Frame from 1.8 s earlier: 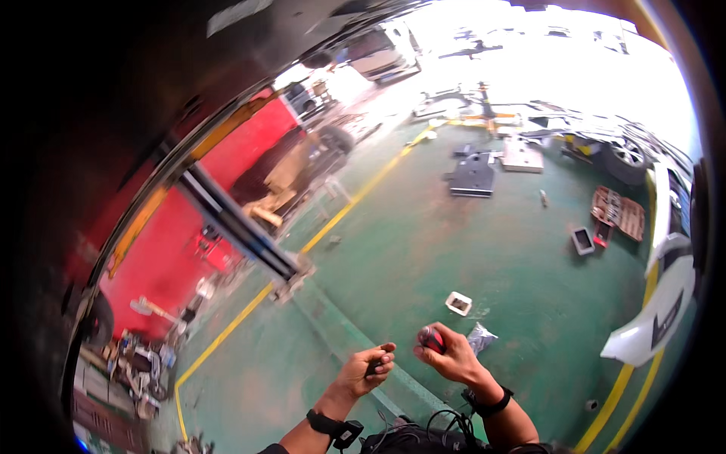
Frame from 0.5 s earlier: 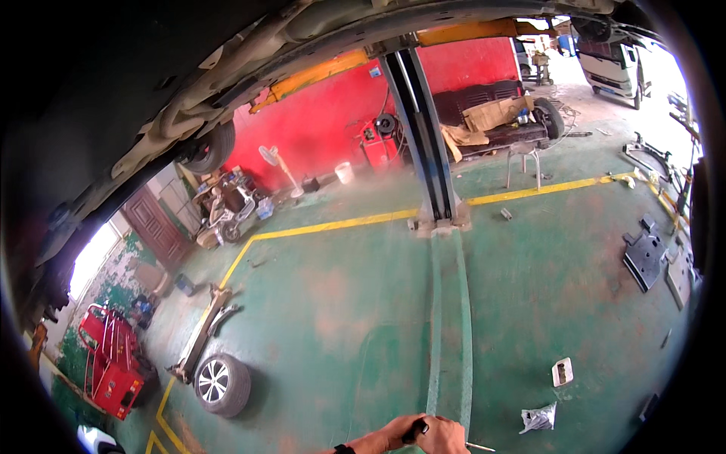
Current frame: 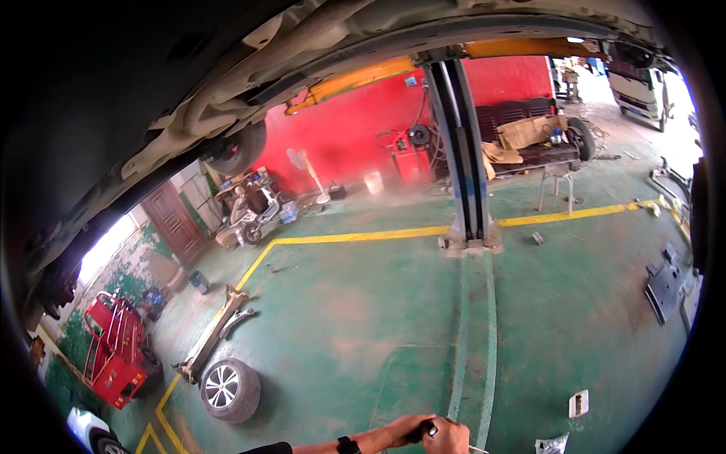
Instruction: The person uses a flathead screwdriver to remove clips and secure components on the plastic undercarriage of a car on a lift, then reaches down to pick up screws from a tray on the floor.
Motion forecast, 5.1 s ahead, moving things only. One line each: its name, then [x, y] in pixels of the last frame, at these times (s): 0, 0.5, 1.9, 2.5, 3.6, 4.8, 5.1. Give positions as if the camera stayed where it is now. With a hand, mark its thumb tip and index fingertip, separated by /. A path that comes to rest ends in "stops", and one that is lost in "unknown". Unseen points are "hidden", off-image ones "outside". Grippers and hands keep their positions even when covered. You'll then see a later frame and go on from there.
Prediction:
red-handled flathead screwdriver: [440, 435] [430, 404] [381, 315] [373, 332] [483, 40] [450, 113] [463, 141]
handful of black plastic clips: [415, 434] hidden [345, 375] hidden hidden hidden hidden
black plastic push clip: hidden hidden [372, 327] [370, 361] outside hidden hidden
left hand: [432, 418]/[434, 425] [425, 393]/[431, 399] [324, 364]/[333, 360] outside unknown
right hand: [428, 430]/[430, 430] [416, 399]/[418, 396] [375, 326]/[370, 322] [372, 355]/[365, 347] outside [443, 113]/[434, 100] [438, 124]/[435, 112]

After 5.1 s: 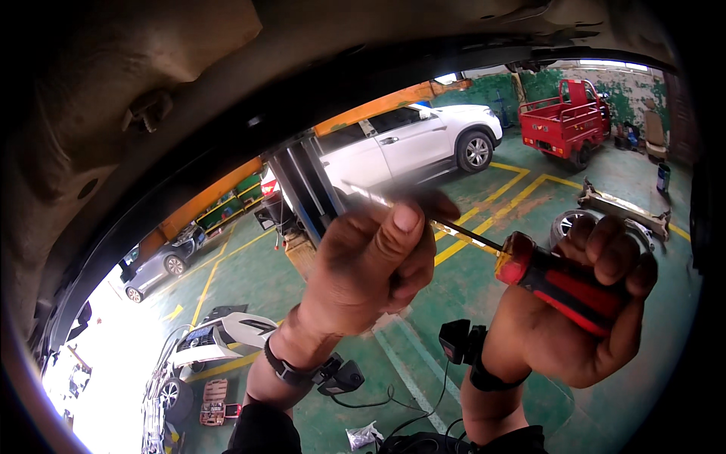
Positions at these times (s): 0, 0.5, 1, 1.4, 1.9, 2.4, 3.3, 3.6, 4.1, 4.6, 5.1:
red-handled flathead screwdriver: [517, 260] [428, 257] [397, 246] [394, 247] [416, 274] [457, 312] [460, 255] [450, 160] [408, 111] [433, 108] [440, 116]
black plastic push clip: hidden hidden hidden hidden hidden hidden [402, 242] [369, 130] [325, 91] [332, 77] [333, 81]
left hand: [402, 196]/[444, 221] [381, 157]/[408, 191] [349, 137]/[381, 174] [344, 137]/[378, 176] [372, 176]/[398, 206] [399, 276]/[423, 286] [375, 248]/[376, 233] [281, 153]/[317, 157] [274, 128]/[317, 152] [281, 122]/[331, 147] [287, 126]/[334, 142]
right hand: [636, 312]/[630, 282] [442, 306]/[464, 259] [433, 279]/[405, 245] [437, 269]/[393, 245] [452, 290]/[404, 272] [433, 328]/[439, 324] [410, 252]/[418, 246] [379, 150]/[394, 127] [348, 102]/[362, 81] [341, 90]/[373, 73] [348, 84]/[386, 76]

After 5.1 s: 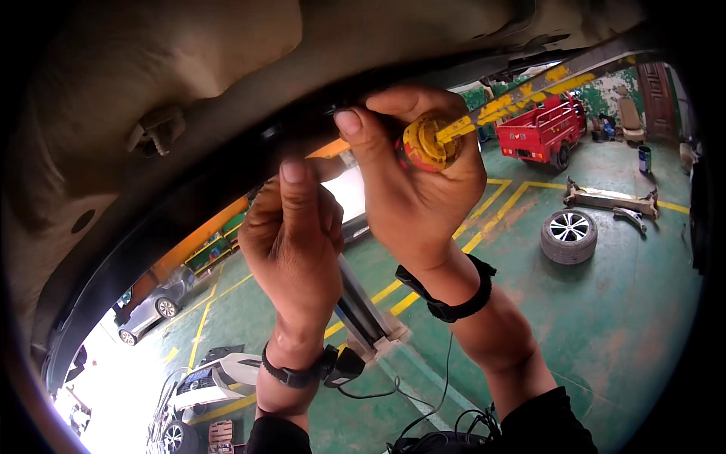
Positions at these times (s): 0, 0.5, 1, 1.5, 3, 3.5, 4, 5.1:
red-handled flathead screwdriver: [440, 137] [442, 158] [376, 191] [376, 191] [440, 212] [466, 225] [463, 221] [497, 369]
left hand: [288, 159]/[335, 173] [297, 167]/[337, 182] [313, 180]/[334, 197] [310, 162]/[347, 170] [318, 137]/[342, 145] [320, 143]/[348, 161] [310, 127]/[358, 124] [465, 385]/[481, 377]
right hand: [348, 112]/[386, 102] [350, 131]/[397, 89] [352, 137]/[371, 102] [359, 139]/[374, 106] [387, 221]/[405, 218] [414, 229]/[414, 234] [404, 230]/[405, 231] [480, 381]/[480, 376]

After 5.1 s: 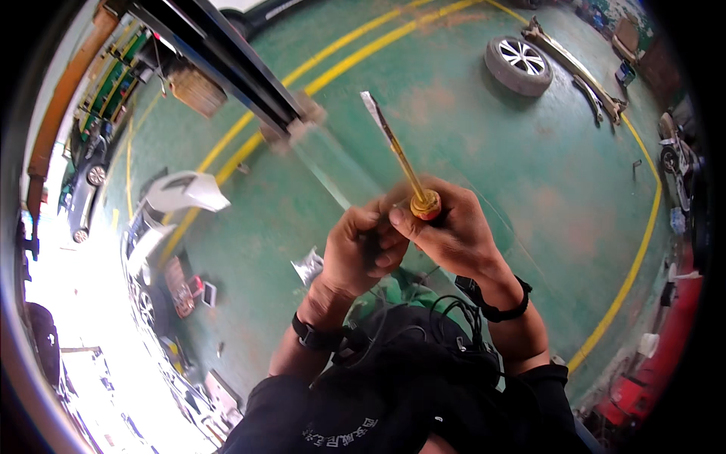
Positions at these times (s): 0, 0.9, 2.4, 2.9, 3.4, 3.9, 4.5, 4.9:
red-handled flathead screwdriver: [423, 200] [384, 266] [334, 310] [344, 312] [349, 306] [348, 307] [346, 312] [350, 315]
handful of black plastic clips: [372, 238] [336, 308] [330, 325] hidden hidden hidden hidden hidden
left hand: [373, 211]/[398, 204] [321, 286]/[347, 291] [316, 299]/[330, 299] [330, 301]/[349, 308] [339, 301]/[348, 314] [339, 302]/[338, 317] [331, 325]/[332, 330] [331, 323]/[336, 320]
right hand: [395, 215]/[396, 204] [369, 287]/[365, 273] [326, 320]/[326, 307] [341, 322]/[342, 310] [350, 319]/[351, 308] [349, 323]/[356, 315] [336, 328]/[341, 331] [338, 326]/[341, 328]

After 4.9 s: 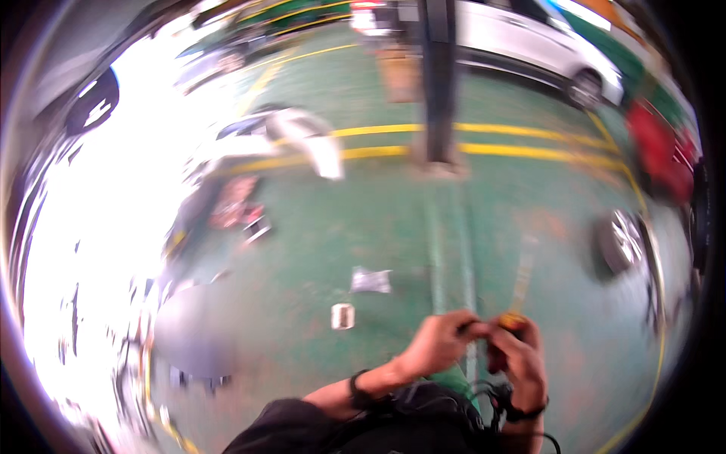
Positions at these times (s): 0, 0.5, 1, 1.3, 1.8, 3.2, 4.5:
red-handled flathead screwdriver: [510, 322] [475, 307] [437, 308] [427, 310] [419, 312] [451, 326] [506, 326]
black plastic push clip: hidden hidden hidden hidden hidden [424, 348] [453, 323]
left hand: [479, 325]/[475, 327] [451, 321]/[441, 323] [418, 327]/[411, 325] [411, 337]/[400, 336] [410, 345]/[399, 340] [420, 355]/[413, 340] [448, 332]/[432, 327]
right hand: [493, 328]/[489, 333] [460, 318]/[461, 316] [432, 316]/[430, 314] [422, 315]/[420, 319] [417, 317]/[418, 324] [434, 343]/[428, 336] [463, 350]/[466, 319]

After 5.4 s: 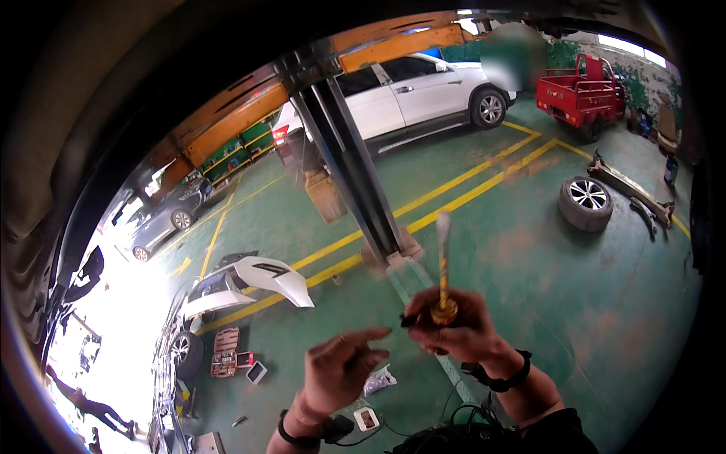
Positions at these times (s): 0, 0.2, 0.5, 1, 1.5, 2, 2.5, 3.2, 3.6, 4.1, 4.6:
red-handled flathead screwdriver: [444, 306] [494, 241] [518, 160] [524, 46] [493, 27] [494, 27] [492, 36] [488, 19] [485, 22] [523, 80] [495, 147]
black plastic push clip: [407, 321] [443, 236] [464, 136] [479, 12] outside hidden hidden hidden hidden hidden hidden
left hand: [385, 349]/[378, 332] [289, 215]/[306, 209] [284, 113]/[303, 107] outside/[394, 20] outside/[382, 8] outside/[389, 19] outside/[389, 25] [387, 5]/[404, 32] [423, 12]/[413, 29] [431, 3]/[427, 27] outside/[429, 25]
right hand: [417, 335]/[413, 315] [445, 258]/[451, 223] [457, 162]/[470, 130] [481, 27]/[494, 14] [451, 9]/[465, 6] [456, 1]/[466, 5] [457, 3]/[455, 7] outside/[471, 4] [463, 8]/[477, 6] [495, 60]/[515, 57] [500, 154]/[485, 147]

